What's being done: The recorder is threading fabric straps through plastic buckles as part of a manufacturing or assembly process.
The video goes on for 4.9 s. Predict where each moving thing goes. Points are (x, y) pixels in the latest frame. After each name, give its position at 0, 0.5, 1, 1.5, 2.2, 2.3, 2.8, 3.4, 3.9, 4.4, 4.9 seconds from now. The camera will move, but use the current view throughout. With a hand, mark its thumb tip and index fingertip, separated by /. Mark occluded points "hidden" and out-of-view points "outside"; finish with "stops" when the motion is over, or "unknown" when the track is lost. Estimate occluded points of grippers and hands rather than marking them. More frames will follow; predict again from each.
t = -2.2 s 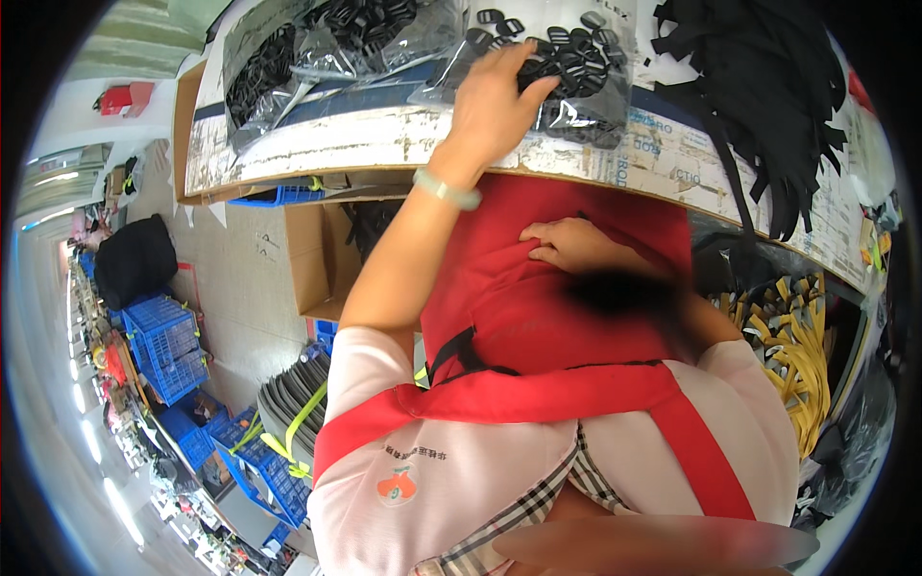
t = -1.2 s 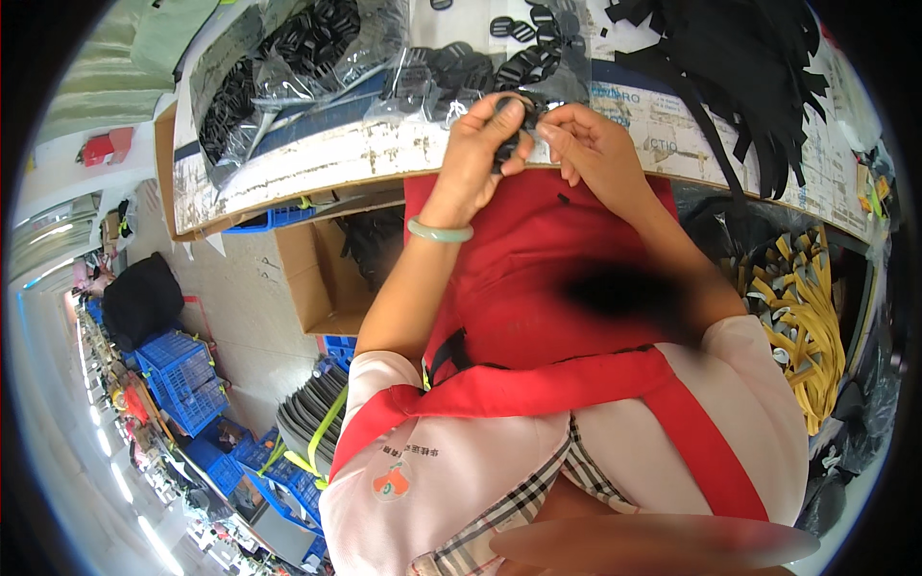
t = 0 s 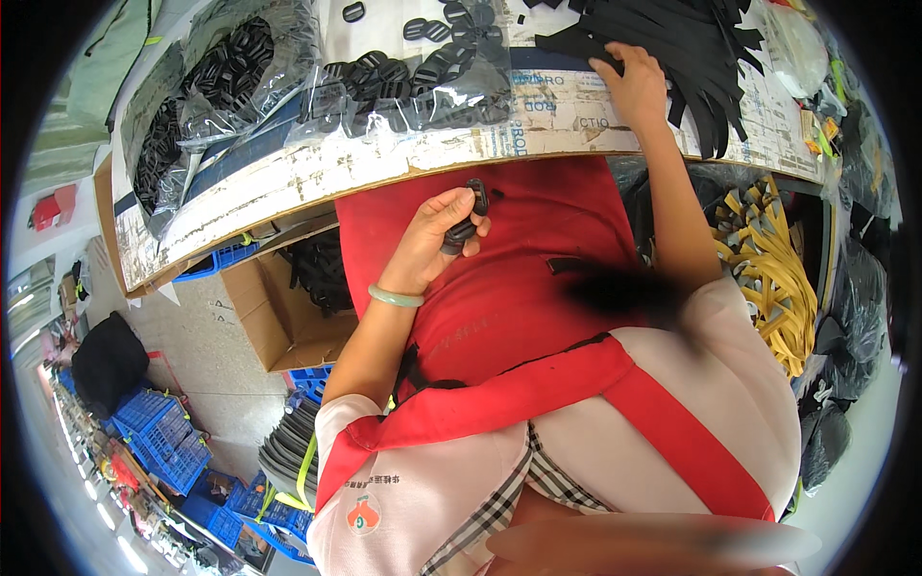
handful of black plastic buckles: (461, 228) (433, 199) (429, 204) (434, 238) (409, 229) (399, 247) (275, 345) (401, 257) (419, 270) (422, 276) (433, 267)
black fabric strap: (576, 48) (523, 217) (503, 221) (478, 239) (432, 225) (426, 244) hidden hidden hidden hidden hidden
black fabric strap: hidden hidden hidden hidden hidden hidden (549, 47) (510, 218) (484, 260) (486, 262) (488, 253)
left hand: (467, 192)/(476, 212) (458, 179)/(464, 182) (453, 189)/(451, 180) (437, 197)/(453, 199) (434, 213)/(442, 204) (428, 235)/(436, 231) (254, 333)/(259, 315) (393, 220)/(408, 222) (413, 223)/(425, 229) (416, 224)/(425, 240) (424, 222)/(439, 229)
right hand: (599, 56)/(608, 44) (498, 178)/(503, 189) (485, 172)/(482, 185) (468, 184)/(460, 183) (454, 205)/(463, 216) (446, 220)/(451, 233) (531, 91)/(533, 65) (471, 224)/(463, 217) (435, 245)/(441, 246) (435, 248)/(441, 253) (431, 225)/(430, 221)

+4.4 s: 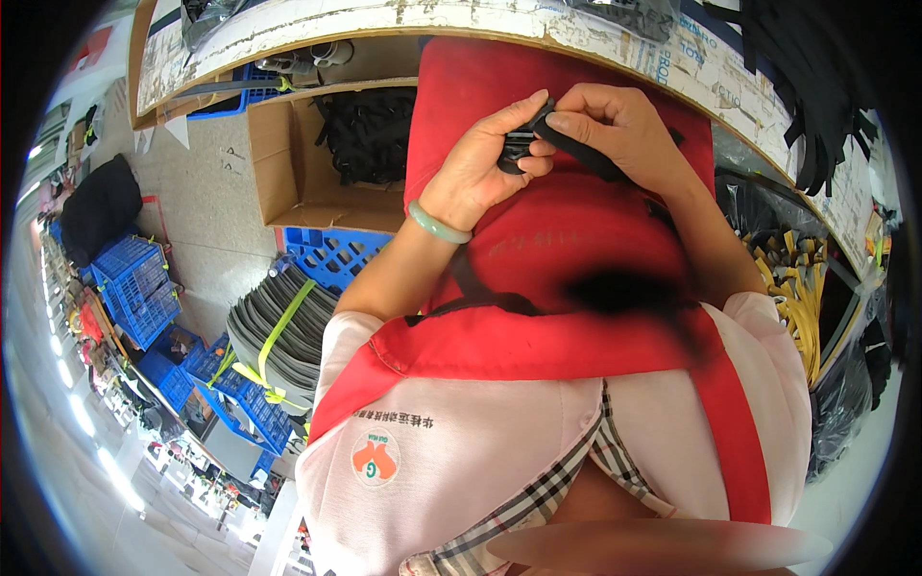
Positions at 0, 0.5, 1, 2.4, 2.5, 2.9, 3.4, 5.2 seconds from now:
handful of black plastic buckles: (516, 150) (525, 147) (519, 130) (503, 135) (502, 135) (298, 187) (429, 134) (524, 100)
black fabric strap: (599, 163) (596, 157) (558, 110) (547, 139) (547, 142) (418, 129) hidden hidden
left hand: (534, 92)/(537, 113) (536, 96)/(549, 111) (527, 84)/(537, 88) (544, 131)/(551, 118) (542, 136)/(551, 124) (282, 190)/(283, 174) (437, 111)/(445, 89) (535, 105)/(534, 102)
right hand: (556, 122)/(553, 132) (554, 98)/(547, 97) (575, 105)/(566, 94) (563, 113)/(558, 127) (557, 123)/(557, 136) (613, 73)/(605, 74) (736, 52)/(743, 33) unknown

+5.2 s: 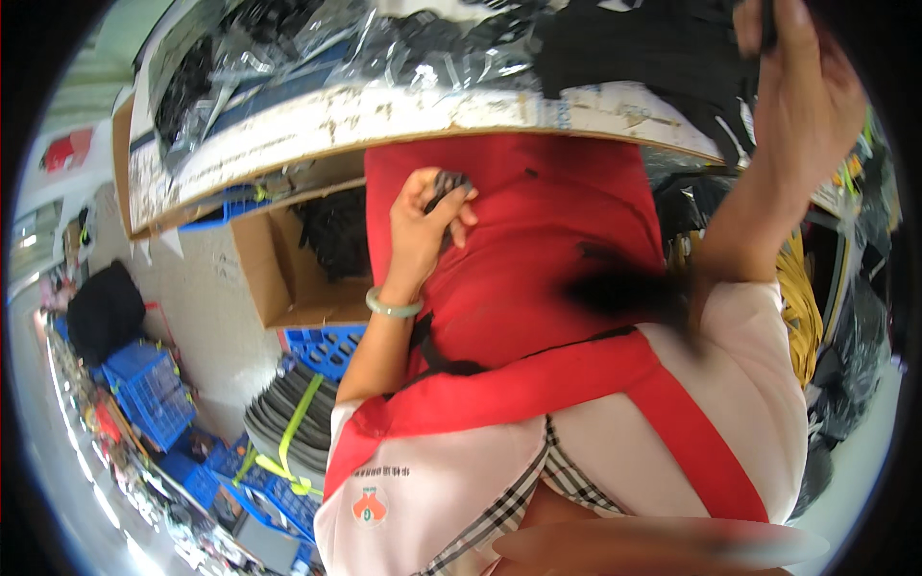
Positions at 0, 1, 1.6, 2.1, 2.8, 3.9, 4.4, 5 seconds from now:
handful of black plastic buckles: (448, 187) (446, 209) (425, 199) (423, 217) (421, 241) (440, 201) (441, 186) (440, 204)
black fabric strap: hidden (538, 215) (539, 223) (510, 222) (449, 205) hidden hidden hidden
black fabric strap: hidden hidden hidden hidden hidden (637, 34) (466, 177) (506, 207)
left hand: (458, 189)/(458, 187) (467, 194)/(470, 180) (453, 174)/(459, 165) (415, 219)/(425, 207) (412, 185)/(441, 177) (451, 200)/(444, 194) (448, 185)/(459, 182) (452, 192)/(449, 178)

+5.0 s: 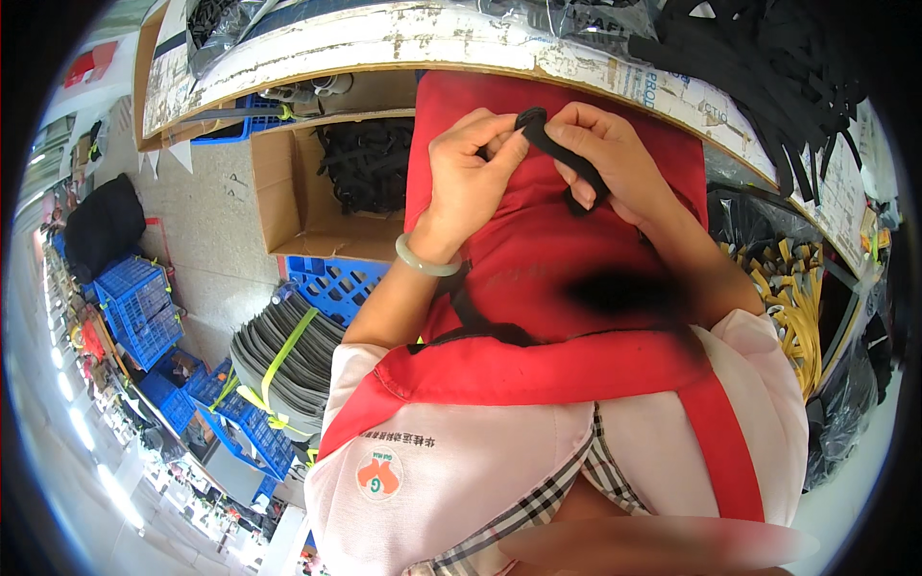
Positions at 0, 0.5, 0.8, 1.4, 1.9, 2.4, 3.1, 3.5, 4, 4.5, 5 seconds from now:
handful of black plastic buckles: (507, 146) (502, 161) (499, 170) (489, 147) (353, 232) (401, 163) (488, 121) (513, 130) (512, 117) (528, 126) (525, 118)
black fabric strap: (582, 167) (580, 159) (553, 152) (549, 139) (431, 173) hidden hidden hidden hidden hidden hidden
black fabric strap: hidden hidden hidden hidden hidden (718, 24) (576, 179) (584, 185) (583, 174) (582, 168) (546, 155)
left hand: (525, 136)/(525, 121) (536, 137)/(537, 122) (521, 117)/(535, 127) (535, 128)/(538, 112) (341, 223)/(348, 215) (401, 173)/(403, 144) (506, 135)/(504, 125) (509, 150)/(510, 130) (515, 142)/(509, 131) (519, 142)/(521, 124) (512, 121)/(516, 106)
right hand: (557, 126)/(554, 143) (562, 110)/(544, 113) (561, 121)/(549, 115) (554, 120)/(551, 108) (616, 68)/(611, 70) (720, 27)/(728, 20) (541, 141)/(541, 152) (545, 145)/(547, 155) (548, 124)/(539, 132) (540, 117)/(526, 115) (550, 148)/(565, 159)

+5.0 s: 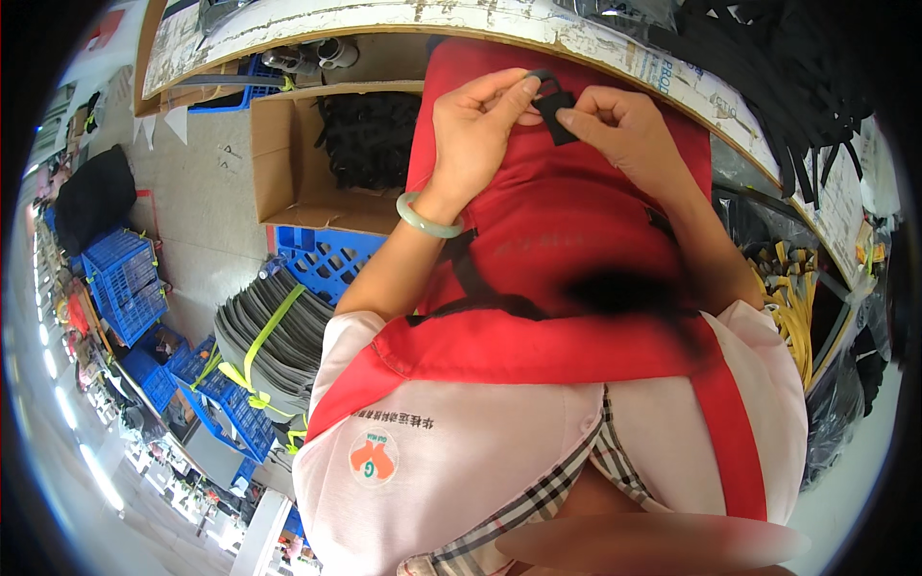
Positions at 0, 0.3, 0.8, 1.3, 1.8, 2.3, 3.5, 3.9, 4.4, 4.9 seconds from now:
black fabric strap: (562, 122) (550, 114) (379, 113) hidden hidden hidden hidden hidden hidden hidden
handful of black plastic buckles: hidden hidden hidden outside outside outside (558, 109) (554, 119) (559, 141) (544, 143)
left hand: (531, 86)/(534, 73) (534, 98)/(540, 86) (308, 136)/(294, 103) outside outside outside (554, 75)/(577, 75) (553, 90)/(572, 90) (566, 99)/(589, 129) (561, 102)/(580, 111)
right hand: (567, 115)/(580, 128) (562, 95)/(562, 112) (563, 94)/(559, 101) (595, 86)/(592, 82) (595, 90)/(593, 83) (593, 89)/(593, 81) (577, 137)/(568, 112) (565, 174)/(554, 151) (625, 112)/(609, 109) (616, 114)/(596, 110)

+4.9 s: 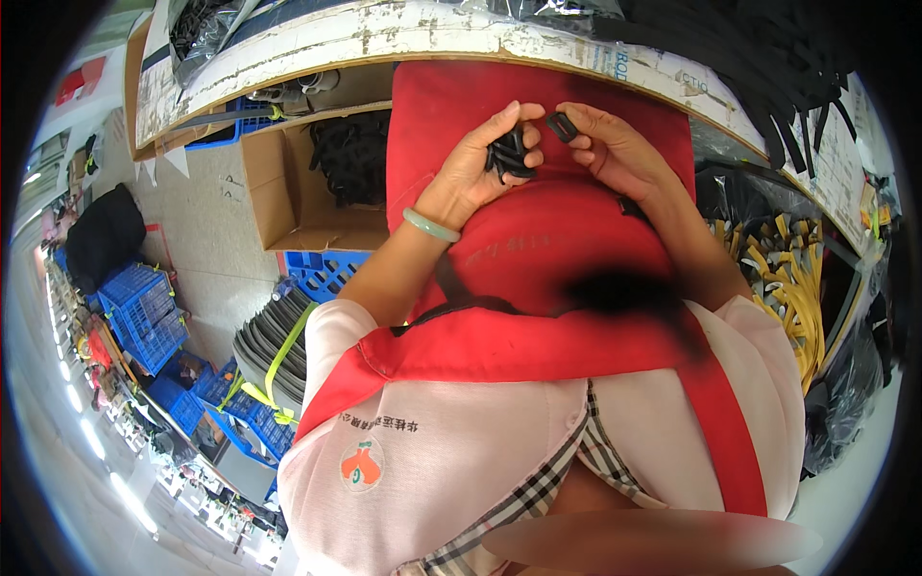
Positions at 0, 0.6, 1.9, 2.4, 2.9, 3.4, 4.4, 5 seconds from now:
handful of black plastic buckles: (507, 153) (520, 157) (500, 99) (502, 100) (494, 110) (499, 130) (330, 211) (253, 243)
black plastic buckle: (562, 127) (555, 126) (545, 75) (543, 74) (540, 82) (521, 83) (348, 171) (280, 198)
black fabric strap: hidden hidden (597, 138) (579, 140) (585, 137) (547, 113) (394, 149) (363, 169)
left hand: (515, 110)/(538, 115) (544, 126)/(550, 121) (537, 92)/(532, 84) (533, 92)/(527, 82) (525, 102)/(523, 93) (516, 87)/(520, 84) (352, 174)/(362, 164) (263, 210)/(266, 195)
right hand: (575, 112)/(556, 111) (574, 114)/(563, 118) (572, 89)/(568, 106) (568, 75)/(557, 52) (556, 80)/(534, 82) (559, 108)/(559, 112) (521, 88)/(511, 97) (458, 103)/(459, 114)

